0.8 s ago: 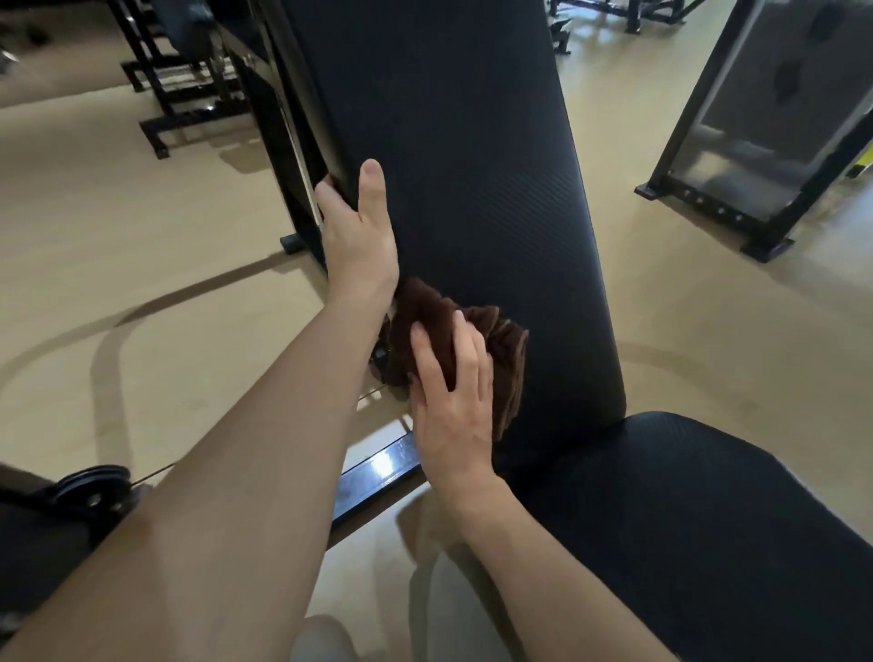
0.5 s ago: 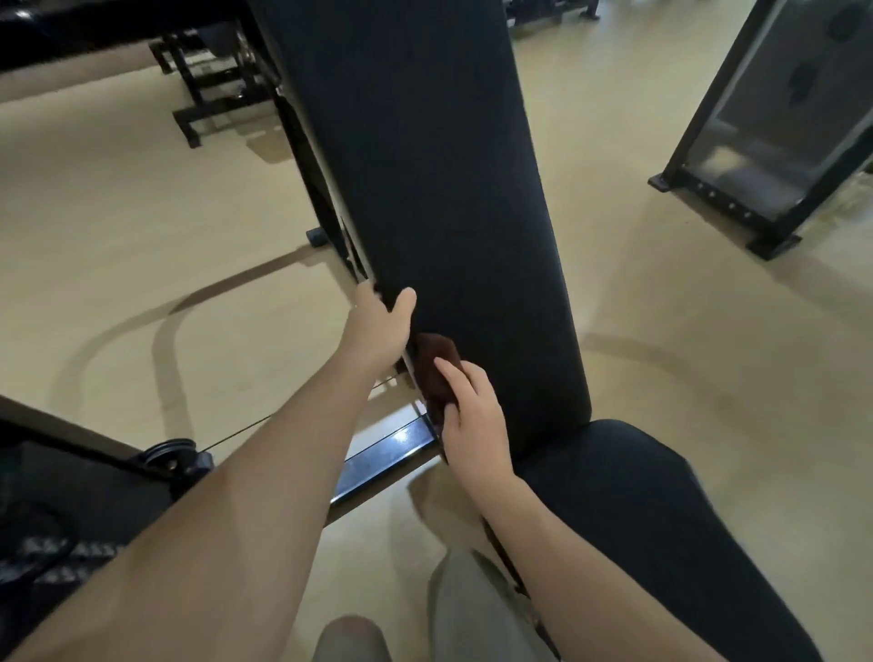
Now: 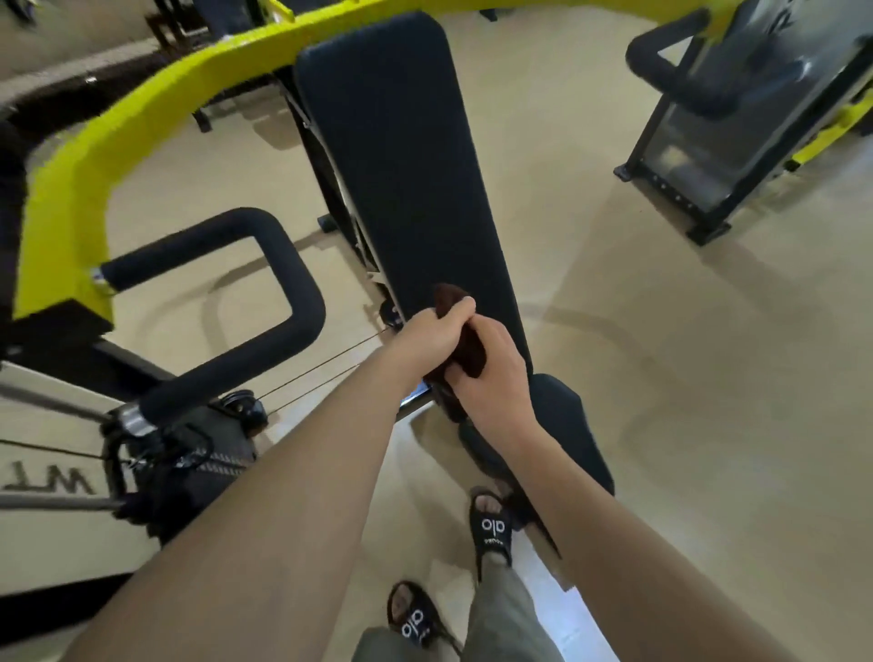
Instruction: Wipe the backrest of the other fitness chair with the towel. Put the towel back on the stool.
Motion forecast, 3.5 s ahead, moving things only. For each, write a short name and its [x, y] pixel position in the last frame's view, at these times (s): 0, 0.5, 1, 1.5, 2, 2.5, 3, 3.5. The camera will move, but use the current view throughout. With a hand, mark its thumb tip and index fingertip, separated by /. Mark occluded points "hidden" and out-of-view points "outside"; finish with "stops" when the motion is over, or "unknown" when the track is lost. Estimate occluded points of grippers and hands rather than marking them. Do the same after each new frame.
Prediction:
brown towel: [457, 334] [367, 468] outside outside outside outside outside outside
left hand: [474, 296]/[468, 325] [355, 426]/[375, 422] outside unknown
right hand: [455, 367]/[457, 319] [363, 492]/[345, 402] outside outside outside outside outside outside

